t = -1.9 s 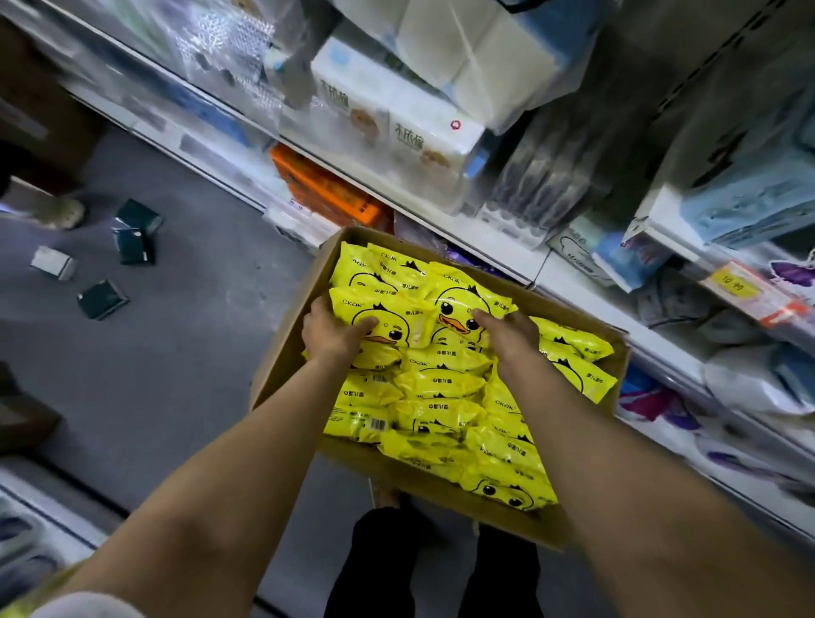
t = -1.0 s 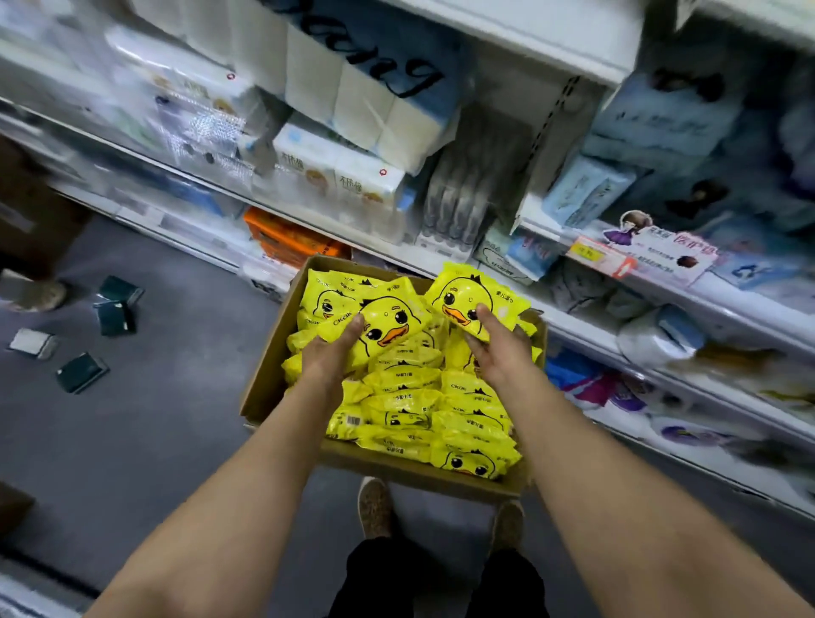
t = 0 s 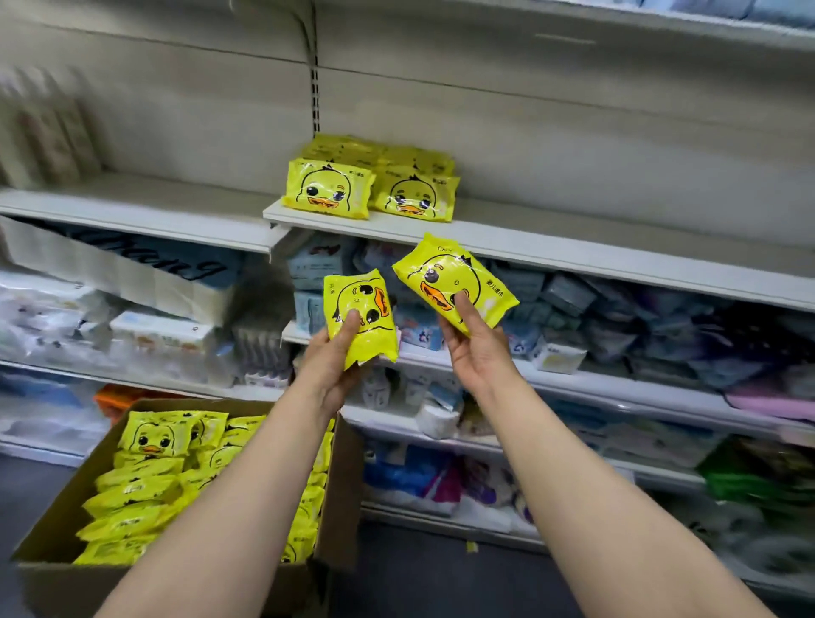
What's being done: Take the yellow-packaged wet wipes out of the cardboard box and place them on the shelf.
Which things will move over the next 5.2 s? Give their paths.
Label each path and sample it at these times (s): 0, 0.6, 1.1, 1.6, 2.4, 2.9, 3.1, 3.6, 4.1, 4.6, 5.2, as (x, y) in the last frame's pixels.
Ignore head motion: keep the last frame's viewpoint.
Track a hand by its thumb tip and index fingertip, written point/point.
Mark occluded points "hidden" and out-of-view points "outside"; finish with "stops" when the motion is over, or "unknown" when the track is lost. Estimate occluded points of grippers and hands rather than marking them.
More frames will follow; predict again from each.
yellow duck wet wipes pack: (360, 317) (426, 203) (417, 201) (422, 209) stops
yellow duck wet wipes pack: (453, 282) (541, 221) (541, 206) (513, 196) (501, 179) (513, 170) (508, 179) (490, 178) (481, 181) (483, 182) (488, 174)
left hand: (360, 315)/(363, 320) (426, 203)/(419, 197) (421, 193)/(423, 183) (461, 143)/(456, 137) (504, 171)/(501, 160) (516, 164)/(513, 154) (514, 173)/(508, 161) (497, 175)/(492, 160) (488, 177)/(482, 161) (485, 178)/(482, 157) (511, 121)/(491, 104)
right hand: (453, 298)/(460, 292) (537, 235)/(546, 228) (537, 215)/(548, 210) (512, 203)/(518, 201) (516, 178)/(520, 183) (535, 166)/(536, 170) (534, 169)/(534, 182) (511, 166)/(513, 182) (501, 173)/(500, 184) (502, 171)/(500, 184) (517, 143)/(519, 155)

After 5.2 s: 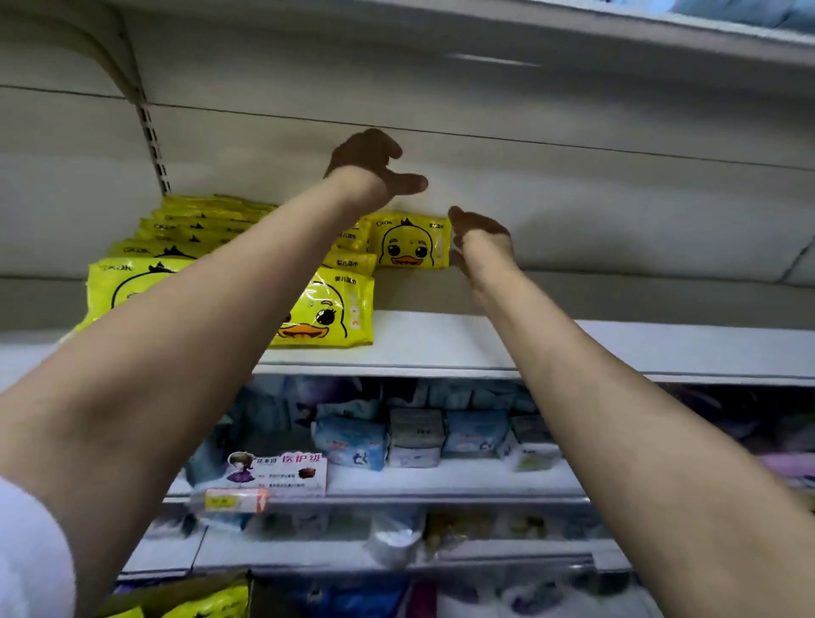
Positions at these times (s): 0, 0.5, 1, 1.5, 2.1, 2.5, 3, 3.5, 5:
yellow duck wet wipes pack: hidden hidden outside outside outside outside outside outside (289, 564)
yellow duck wet wipes pack: outside outside outside outside outside outside outside outside (423, 522)
left hand: (430, 180)/(399, 155) (291, 288)/(273, 294) (66, 612)/outside outside outside outside outside outside (295, 603)/(289, 574)
right hand: (442, 209)/(447, 220) (364, 301)/(364, 308) (187, 563)/(182, 569) outside outside outside outside outside (418, 575)/(430, 553)

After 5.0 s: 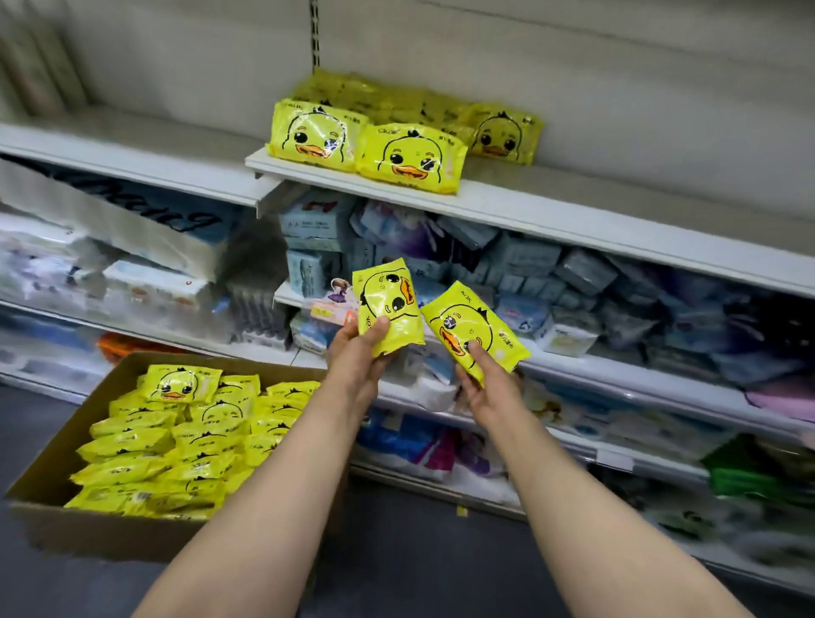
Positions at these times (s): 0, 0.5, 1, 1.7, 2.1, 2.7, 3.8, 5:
yellow duck wet wipes pack: (388, 305) (476, 281) (531, 240) (560, 142) (533, 135) (513, 133) (498, 128) hidden
yellow duck wet wipes pack: (472, 331) (557, 292) (656, 244) (686, 134) (665, 126) (603, 114) (566, 132) (514, 145)
left hand: (390, 326)/(386, 314) (481, 267)/(479, 274) (535, 223)/(524, 236) (576, 138)/(556, 124) (542, 140)/(530, 128) (519, 137)/(513, 125) (572, 130)/(575, 113) (512, 152)/(520, 114)
right hand: (465, 345)/(475, 340) (549, 310)/(558, 306) (646, 263)/(648, 258) (673, 148)/(682, 147) (663, 136)/(667, 143) (608, 128)/(607, 133) (577, 138)/(581, 136) (562, 143)/(567, 144)

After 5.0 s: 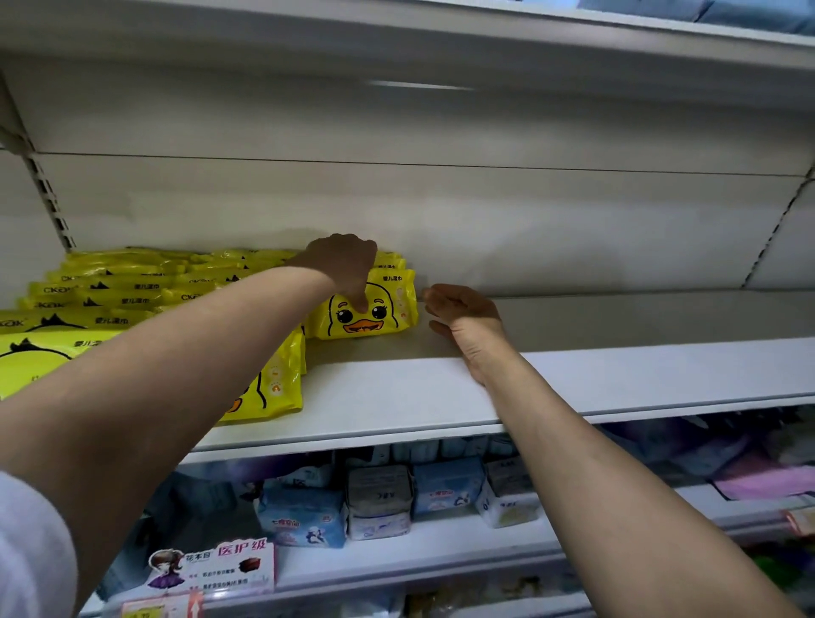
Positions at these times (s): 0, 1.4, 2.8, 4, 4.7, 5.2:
left hand: (366, 312)/(363, 265) (197, 577)/(177, 568) outside outside outside outside
right hand: (422, 293)/(429, 291) (268, 558)/(286, 523) outside outside outside outside

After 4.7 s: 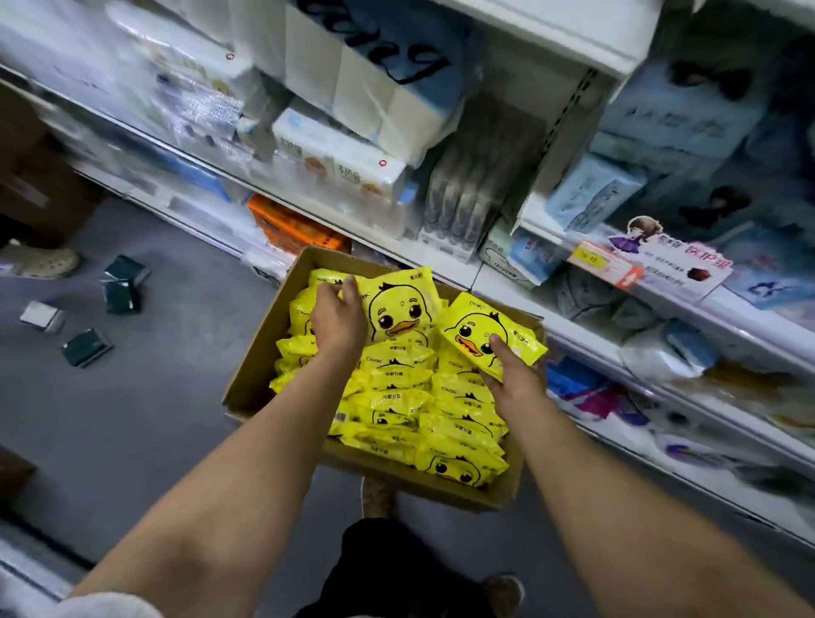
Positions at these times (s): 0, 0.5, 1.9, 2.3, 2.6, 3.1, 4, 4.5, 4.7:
yellow duck wet wipes pack: (489, 338) (690, 377) hidden hidden outside outside outside outside outside
yellow duck wet wipes pack: (397, 307) (704, 370) hidden hidden hidden hidden hidden hidden hidden
left hand: (346, 277)/(342, 294) (630, 277)/(580, 299) outside outside outside outside outside outside outside
right hand: (491, 332)/(512, 349) (677, 368)/(679, 367) outside outside outside outside outside outside outside

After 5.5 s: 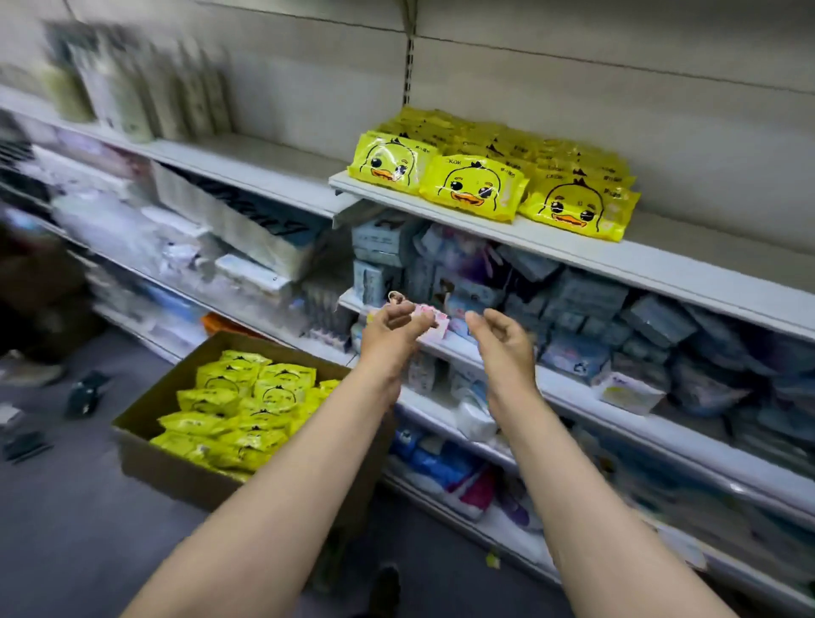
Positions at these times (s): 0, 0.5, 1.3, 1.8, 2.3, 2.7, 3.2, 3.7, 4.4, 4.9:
yellow duck wet wipes pack: hidden (290, 458) (281, 459) (258, 435) (296, 423) (299, 426) (337, 407) (441, 409) (664, 312) (714, 234)
yellow duck wet wipes pack: hidden hidden (213, 457) (220, 458) (226, 459) (232, 465) (257, 422) (357, 408) (529, 286) (572, 205)
left hand: (431, 316)/(418, 310) (280, 400)/(271, 402) (258, 471)/(260, 463) (249, 401)/(248, 410) (225, 456)/(215, 454) (214, 466)/(227, 458) (245, 403)/(243, 418) (349, 418)/(357, 417) (522, 302)/(520, 284) (564, 210)/(570, 192)
right hand: (469, 313)/(482, 311) (330, 394)/(347, 393) (280, 429)/(296, 443) (275, 403)/(306, 424) (293, 402)/(318, 423) (298, 410)/(315, 424) (339, 403)/(347, 411) (442, 408)/(453, 416) (641, 331)/(672, 322) (700, 252)/(729, 244)

